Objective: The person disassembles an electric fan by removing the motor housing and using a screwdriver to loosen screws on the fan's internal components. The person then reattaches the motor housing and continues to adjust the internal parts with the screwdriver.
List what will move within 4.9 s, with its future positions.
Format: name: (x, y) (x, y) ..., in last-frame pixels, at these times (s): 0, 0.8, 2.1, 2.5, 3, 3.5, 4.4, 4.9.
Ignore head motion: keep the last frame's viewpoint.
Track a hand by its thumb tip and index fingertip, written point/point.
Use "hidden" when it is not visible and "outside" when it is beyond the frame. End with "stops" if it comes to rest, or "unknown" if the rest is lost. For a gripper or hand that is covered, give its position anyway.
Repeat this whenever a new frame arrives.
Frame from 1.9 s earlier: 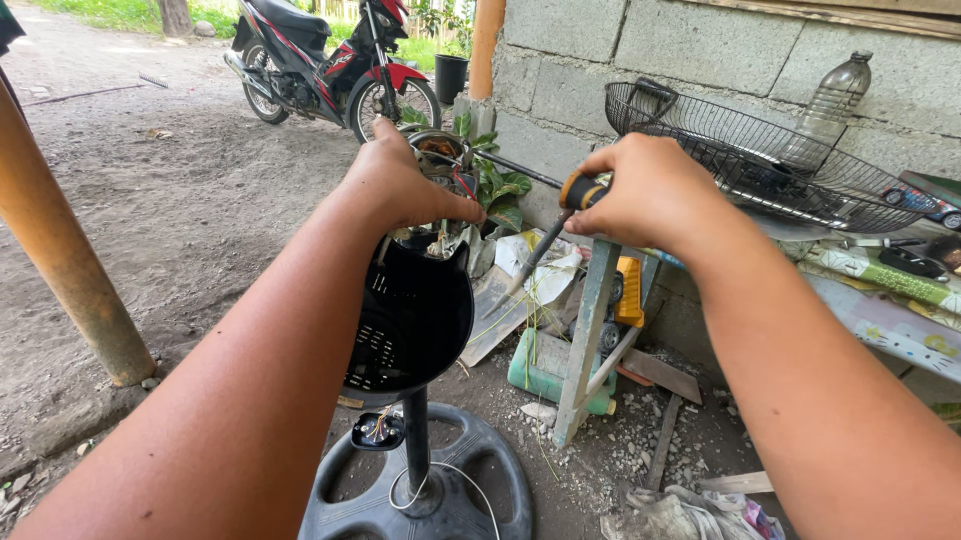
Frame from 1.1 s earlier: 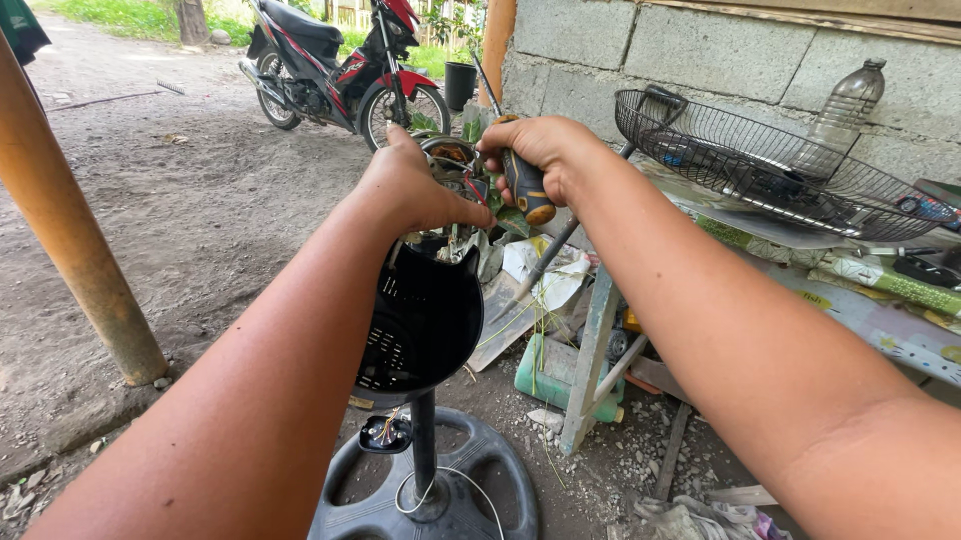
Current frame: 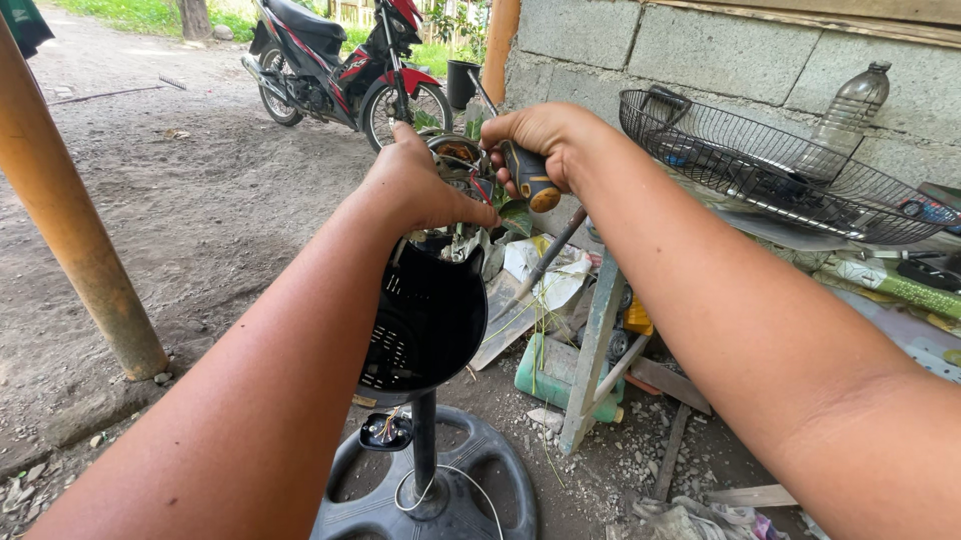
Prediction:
black and yellow screwdriver: (520, 159) (519, 159) (521, 161) (518, 156) (517, 158) (541, 162) (587, 249) (588, 245)
right hand: (479, 140)/(488, 146) (479, 139)/(488, 145) (483, 139)/(488, 144) (482, 141)/(491, 141) (480, 139)/(488, 142) (507, 140)/(511, 152) (542, 230)/(545, 256) (548, 221)/(544, 254)

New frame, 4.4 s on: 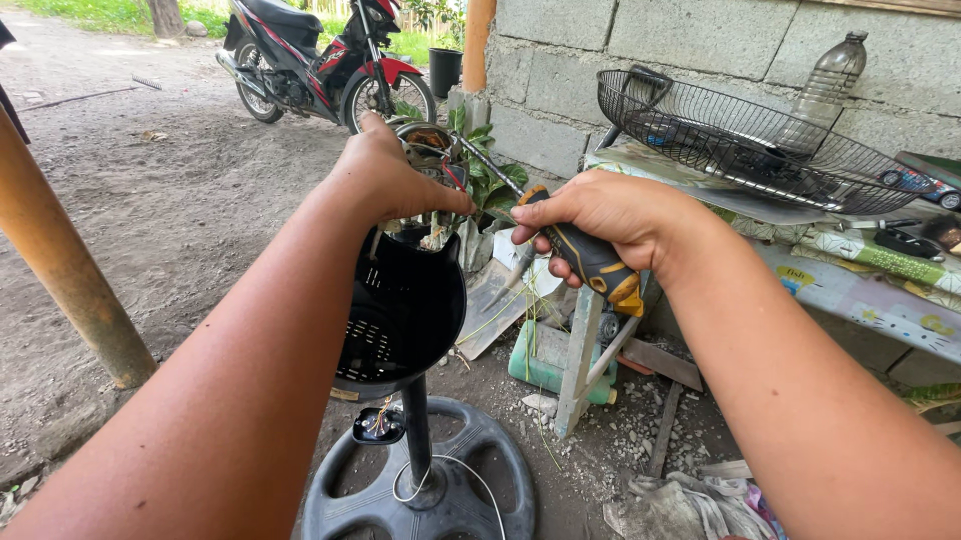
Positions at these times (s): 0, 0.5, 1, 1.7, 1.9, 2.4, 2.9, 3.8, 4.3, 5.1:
black and yellow screwdriver: (563, 231) (563, 227) (562, 216) (553, 177) (562, 203) (564, 202) (567, 209) (569, 181) (496, 150) (488, 138)
right hand: (516, 214)/(521, 241) (522, 205)/(520, 239) (524, 194)/(519, 235) (526, 203)/(574, 184) (543, 186)/(546, 211) (548, 182)/(545, 206) (534, 217)/(553, 232) (531, 189)/(548, 202) (456, 129)/(463, 138) (451, 126)/(458, 129)

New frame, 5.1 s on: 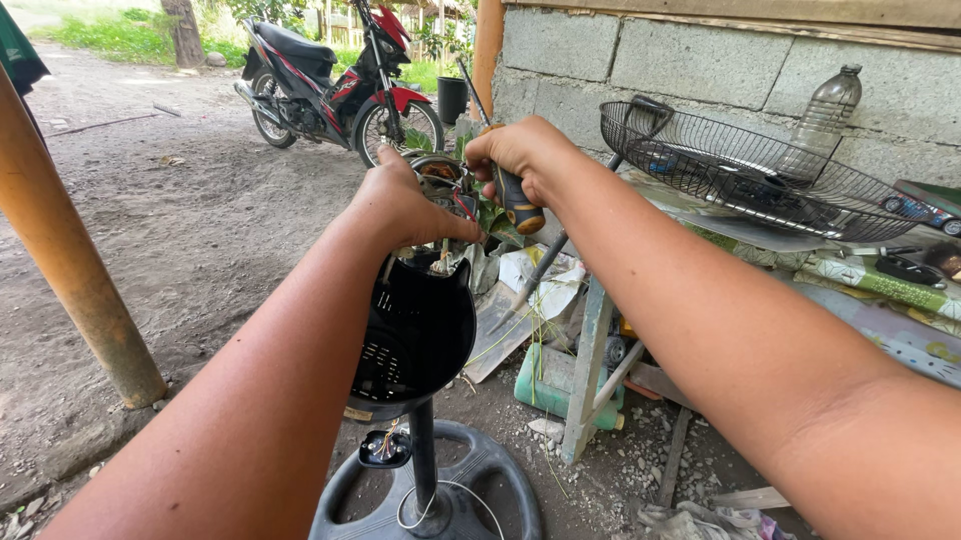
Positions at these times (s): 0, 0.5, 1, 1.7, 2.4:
black and yellow screwdriver: (502, 168) (498, 165) (496, 169) (502, 175) (636, 206)
left hand: (478, 242)/(369, 150) (477, 242)/(368, 152) (477, 241)/(370, 147) (478, 244)/(369, 146) (514, 235)/(409, 109)
right hand: (466, 157)/(473, 160) (462, 158)/(474, 159) (455, 153)/(466, 159) (466, 159)/(475, 166) (615, 181)/(617, 184)

